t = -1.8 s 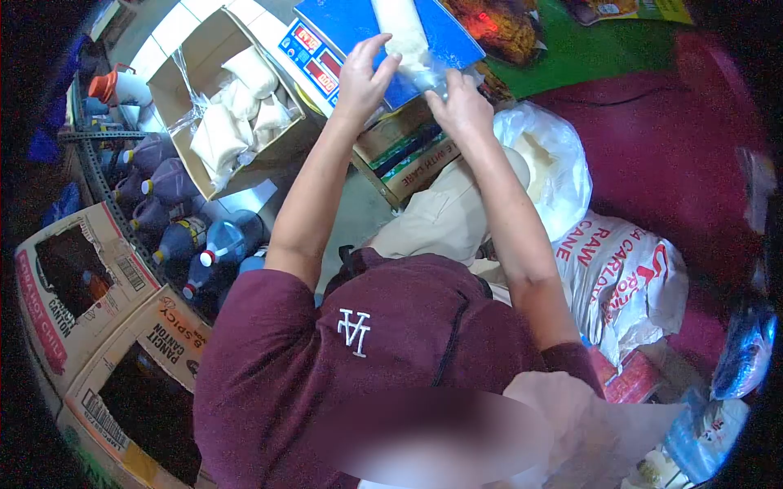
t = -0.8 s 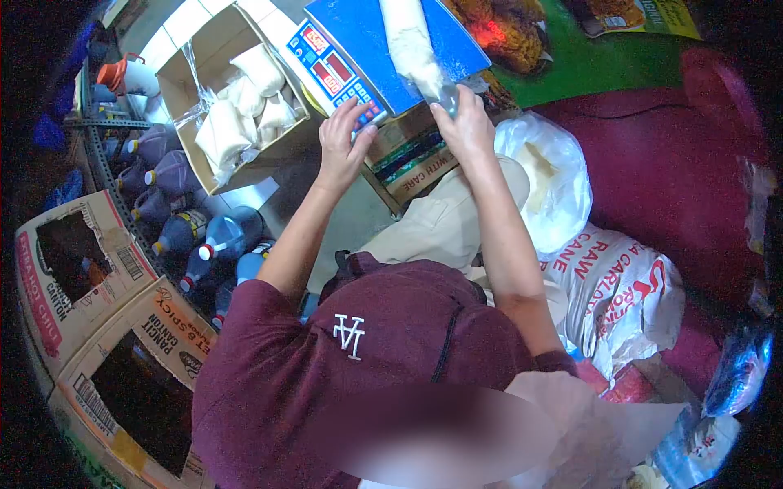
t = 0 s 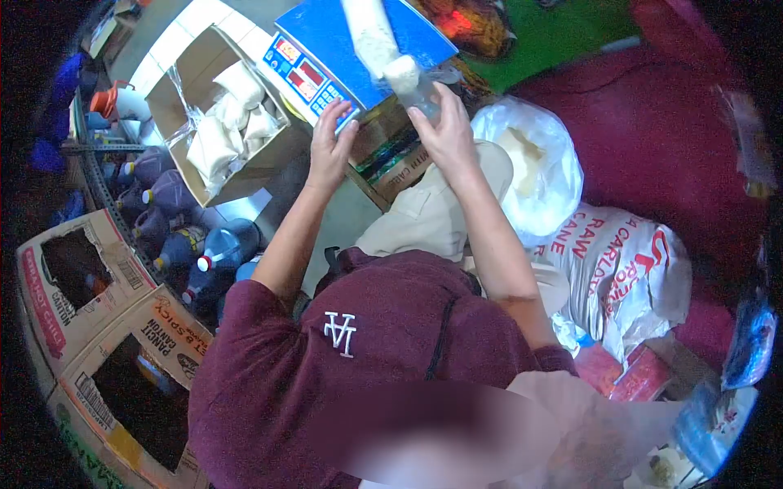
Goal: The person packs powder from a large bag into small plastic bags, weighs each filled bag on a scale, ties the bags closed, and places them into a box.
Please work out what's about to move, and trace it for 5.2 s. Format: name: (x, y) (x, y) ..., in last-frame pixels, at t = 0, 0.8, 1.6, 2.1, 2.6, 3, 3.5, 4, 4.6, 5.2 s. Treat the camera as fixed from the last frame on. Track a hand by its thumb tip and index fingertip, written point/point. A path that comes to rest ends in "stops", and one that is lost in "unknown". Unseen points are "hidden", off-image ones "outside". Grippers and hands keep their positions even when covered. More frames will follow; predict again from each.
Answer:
small plastic bag filled with powder: (369, 32) (369, 32) (370, 26) (548, 94) (571, 254) (618, 243) (583, 221) (543, 213) (520, 207) (520, 194)
scoop with dark handle: (410, 83) (526, 190) hidden hidden hidden hidden hidden hidden hidden hidden
left hand: (355, 124)/(348, 106) (398, 93)/(377, 65) (381, 55)/(377, 51) (615, 51)/(606, 51) (621, 246)/(615, 237) (713, 244)/(707, 237) (682, 203)/(677, 198) (614, 179)/(609, 175) (557, 213)/(568, 190) (565, 185)/(556, 177)
right hand: (413, 109)/(439, 83) (528, 185)/(540, 189) (550, 242)/(557, 235) (591, 216)/(605, 199) (617, 270)/(617, 267) (697, 288)/(697, 281) (673, 255)/(668, 251) (584, 224)/(625, 193) (579, 180)/(579, 169) (589, 176)/(582, 171)

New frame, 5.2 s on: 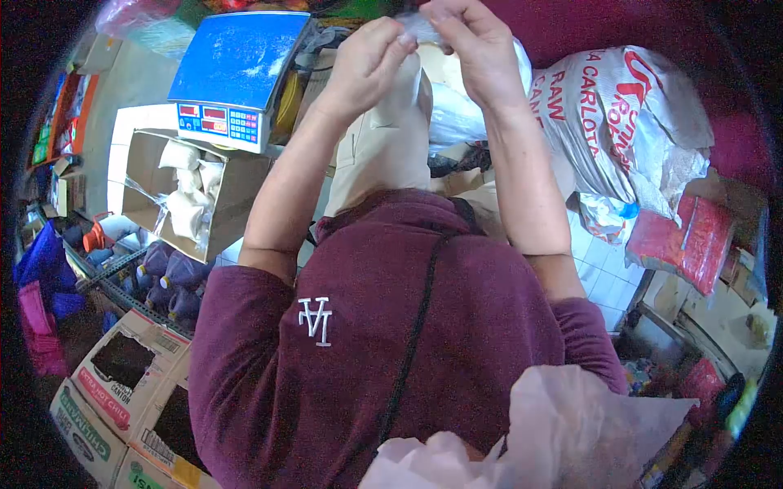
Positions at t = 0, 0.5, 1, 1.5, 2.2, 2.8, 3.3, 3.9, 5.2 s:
small plastic bag filled with powder: (401, 83) (383, 74) (402, 82) (396, 88) (396, 55) (400, 78) (397, 80) (388, 81) (406, 77)
left hand: (413, 40)/(410, 41) (387, 30)/(377, 39) (410, 53)/(392, 56) (405, 63)/(408, 34) (417, 61)/(410, 16) (440, 65)/(445, 58) (425, 45)/(428, 43) (422, 43)/(424, 42) (419, 43)/(419, 38)
right hand: (433, 14)/(426, 15) (357, 105)/(391, 47) (371, 107)/(401, 60) (418, 45)/(415, 30) (414, 2)/(414, 3) outside/(407, 0) (450, 15)/(438, 2) outside outside

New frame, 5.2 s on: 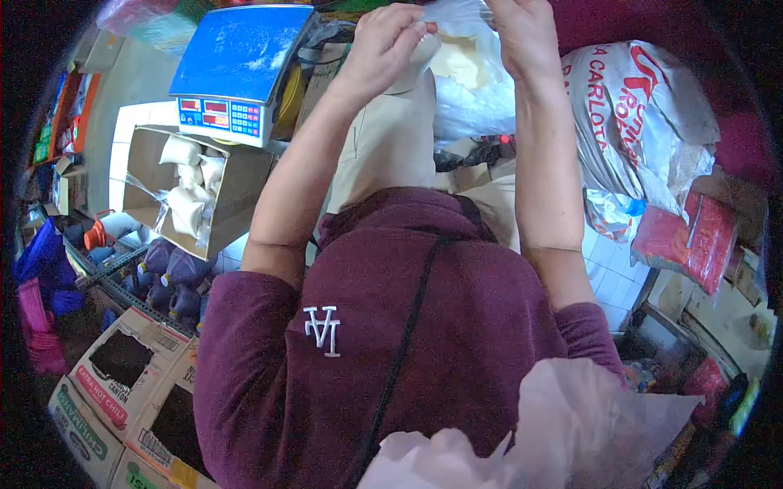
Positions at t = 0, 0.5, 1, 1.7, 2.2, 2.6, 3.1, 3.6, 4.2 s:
small plastic bag filled with powder: (414, 64) (426, 64) (424, 58) (435, 28) (413, 48) (440, 97) (418, 59) (675, 113) (407, 46)
left hand: (426, 29)/(426, 25) (443, 34)/(435, 34) (420, 17)/(423, 18) outside outside (439, 69)/(443, 58) (438, 53)/(437, 41) (605, 7)/outside (405, 31)/(406, 25)
right hand: outside outside outside (467, 105)/(525, 30) (454, 93)/(447, 46) (453, 54)/(424, 102) (508, 55)/(505, 45) (524, 11)/outside (423, 27)/(417, 31)

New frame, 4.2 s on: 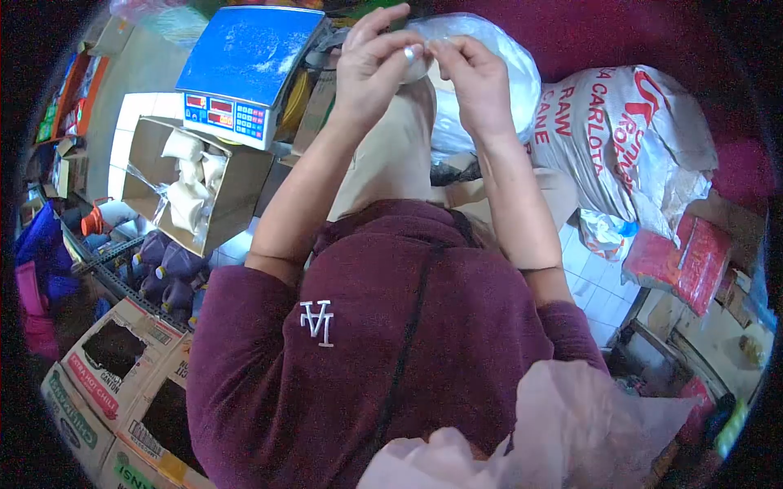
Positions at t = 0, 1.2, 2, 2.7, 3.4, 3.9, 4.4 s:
small plastic bag filled with powder: (414, 67) (418, 80) (429, 74) (423, 77) (430, 79) (371, 114) (172, 196)
left hand: (413, 51)/(414, 45) (424, 48)/(423, 39) (430, 61)/(426, 54) (428, 53)/(428, 55) (430, 69)/(432, 58) (377, 112)/(372, 99) (146, 211)/(145, 201)
right hand: (431, 49)/(425, 53) (437, 49)/(442, 46) (442, 57)/(444, 53) (433, 71)/(448, 68) (443, 45)/(439, 67) (351, 76)/(360, 100) (304, 136)/(312, 137)

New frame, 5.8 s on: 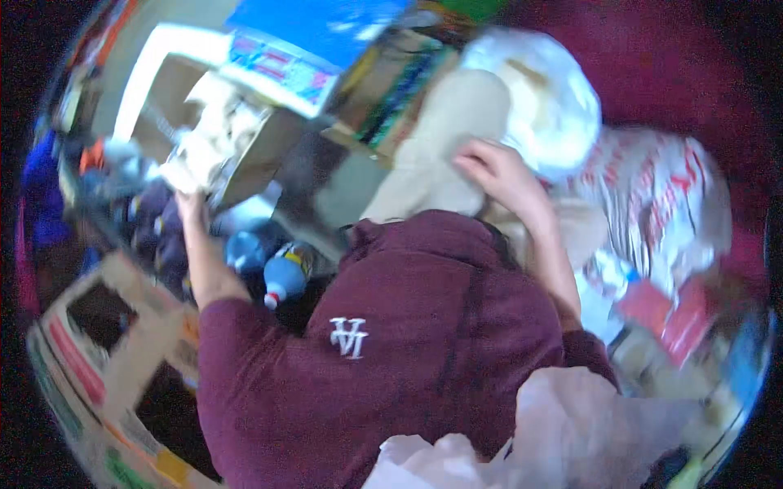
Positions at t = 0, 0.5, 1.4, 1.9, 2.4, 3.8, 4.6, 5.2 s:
empty clear plastic bag: hidden hidden hidden (603, 155) (551, 149) (544, 154) (575, 183) hidden
left hand: (199, 186)/(187, 181) (404, 115)/(416, 92) unknown
right hand: (463, 161)/(466, 158) (579, 183)/(576, 174) (689, 235)/(686, 234) (598, 188)/(600, 187) (538, 192)/(551, 181) (545, 150)/(551, 154) (581, 172)/(587, 179) (572, 119)/(569, 117)

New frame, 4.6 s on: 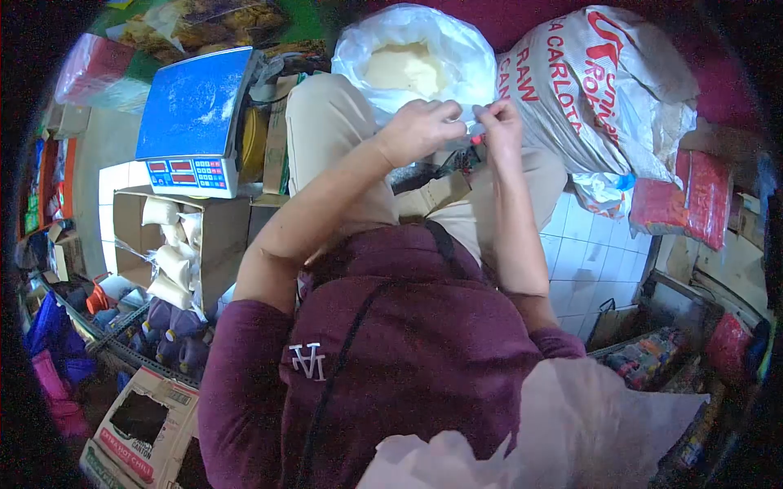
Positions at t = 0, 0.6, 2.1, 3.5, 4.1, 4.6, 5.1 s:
scoop with dark handle: hidden hidden (410, 71) (433, 82) (427, 60) hidden hidden
empty clear plastic bag: (471, 122) hidden outside outside outside outside outside
left hand: (443, 128)/(452, 122) outside outside outside outside outside outside
right hand: (475, 108)/(486, 111) (446, 64)/(446, 64) (404, 80)/(407, 63) (448, 79)/(449, 79) (442, 61)/(444, 62) (441, 41)/(439, 27) (438, 58)/(438, 54)

